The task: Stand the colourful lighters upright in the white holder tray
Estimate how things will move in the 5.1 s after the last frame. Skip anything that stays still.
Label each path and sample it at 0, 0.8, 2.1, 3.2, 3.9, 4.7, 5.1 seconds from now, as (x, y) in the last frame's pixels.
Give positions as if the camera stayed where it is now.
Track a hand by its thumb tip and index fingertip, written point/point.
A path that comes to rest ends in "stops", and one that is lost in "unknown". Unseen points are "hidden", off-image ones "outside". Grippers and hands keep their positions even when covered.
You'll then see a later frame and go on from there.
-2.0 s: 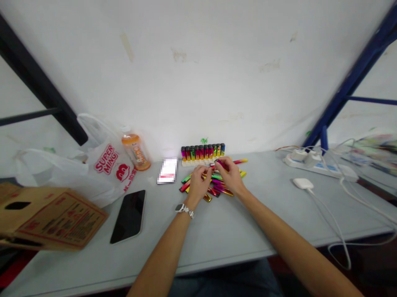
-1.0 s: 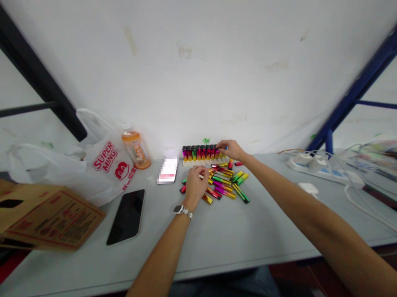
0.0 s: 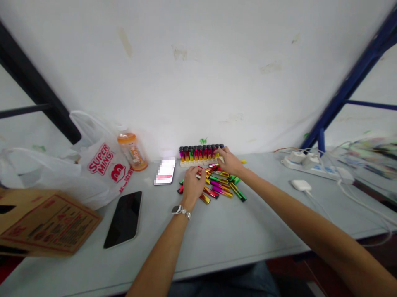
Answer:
purple-gold lighter: (221, 191) (217, 183) (214, 174) (219, 173) (224, 164) (218, 152) (219, 152)
right hand: (218, 161)/(214, 154) (217, 185)/(220, 180) (213, 170)/(216, 178) (217, 171)/(216, 179) (221, 161)/(223, 162) (219, 152)/(218, 150) (220, 156)/(219, 146)

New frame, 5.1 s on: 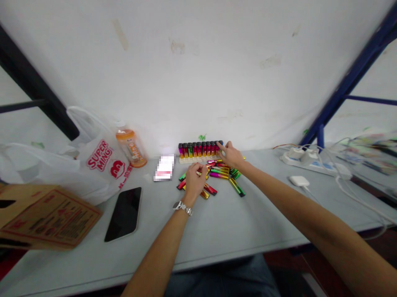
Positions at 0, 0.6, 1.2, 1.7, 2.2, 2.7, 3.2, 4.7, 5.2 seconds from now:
purple-gold lighter: (218, 176) (216, 176) (213, 166) (220, 170) (217, 174) (216, 174) (223, 165) (221, 148) (221, 148)
left hand: (205, 167)/(205, 173) (202, 166)/(203, 171) (200, 164)/(202, 169) (204, 166)/(205, 171) (204, 166)/(205, 172) (204, 165)/(205, 172) (205, 166)/(207, 172) (208, 167)/(210, 173) (220, 173)/(218, 166)
right hand: (219, 152)/(218, 143) (217, 179)/(218, 176) (212, 160)/(213, 161) (217, 166)/(221, 178) (215, 172)/(218, 181) (214, 174)/(214, 182) (218, 164)/(220, 164) (221, 150)/(222, 142) (231, 158)/(228, 157)

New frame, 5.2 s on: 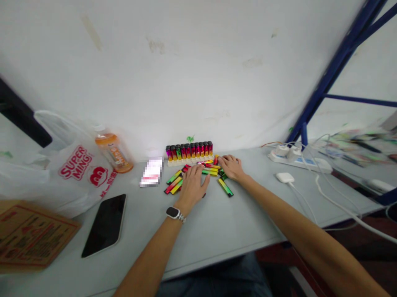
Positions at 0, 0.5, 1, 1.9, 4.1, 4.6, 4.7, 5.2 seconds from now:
pile of colourful lighters: (202, 176) (199, 178) (196, 178) (195, 182) stops
red-gold lighter: hidden hidden hidden hidden (187, 180) (185, 172) (183, 174) (169, 160)
left hand: (208, 175)/(206, 168) (222, 188)/(216, 171) (213, 187)/(205, 172) (193, 173)/(195, 173) (191, 172)/(193, 185) (184, 166)/(193, 178) (181, 166)/(194, 173) (168, 177)/(172, 178)
right hand: (220, 159)/(218, 157) (214, 165)/(216, 159) (208, 168)/(208, 166) (200, 168)/(206, 165) (201, 174)/(202, 184) (195, 174)/(195, 173) (190, 177)/(191, 172) (177, 156)/(177, 153)

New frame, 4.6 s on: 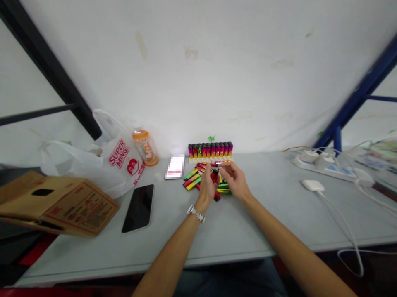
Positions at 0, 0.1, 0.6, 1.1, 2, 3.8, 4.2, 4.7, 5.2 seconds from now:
red-gold lighter: (215, 167) (214, 169) (203, 155) (191, 155) stops
left hand: (210, 162)/(217, 174) (207, 162)/(218, 170) (193, 171)/(195, 173) (193, 183)/(193, 181) (194, 183)/(195, 181) unknown
right hand: (220, 171)/(219, 169) (216, 172)/(215, 169) (202, 152)/(202, 149) (189, 152)/(186, 151) (191, 158)/(188, 149) (218, 168)/(217, 180) (217, 169)/(215, 181) stops

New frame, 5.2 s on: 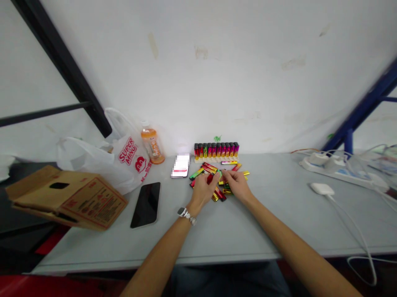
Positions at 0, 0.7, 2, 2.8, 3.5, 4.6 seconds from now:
red-gold lighter: (210, 178) (211, 177) (208, 169) (198, 153) stops
left hand: (218, 173)/(212, 186) (218, 173)/(212, 185) (201, 164)/(207, 175) (189, 163)/(195, 171) (192, 164)/(197, 171) (206, 166)/(206, 165)
right hand: (222, 170)/(221, 182) (221, 171)/(220, 179) (213, 164)/(213, 162) (199, 151)/(197, 150) (200, 153)/(197, 150) (210, 171)/(212, 168)

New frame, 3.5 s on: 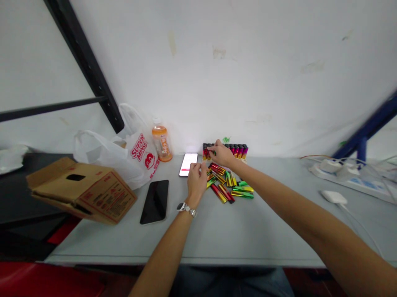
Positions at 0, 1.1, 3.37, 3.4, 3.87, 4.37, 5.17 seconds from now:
red-gold lighter: hidden (222, 165) hidden hidden (224, 180) (223, 172) (216, 150)
left hand: (204, 163)/(208, 171) (219, 166)/(217, 165) unknown
right hand: (210, 153)/(207, 150) (221, 171)/(223, 169) (235, 172)/(234, 177) (235, 172)/(234, 177) (235, 172)/(234, 177) (224, 178)/(224, 173) (215, 149)/(213, 148)

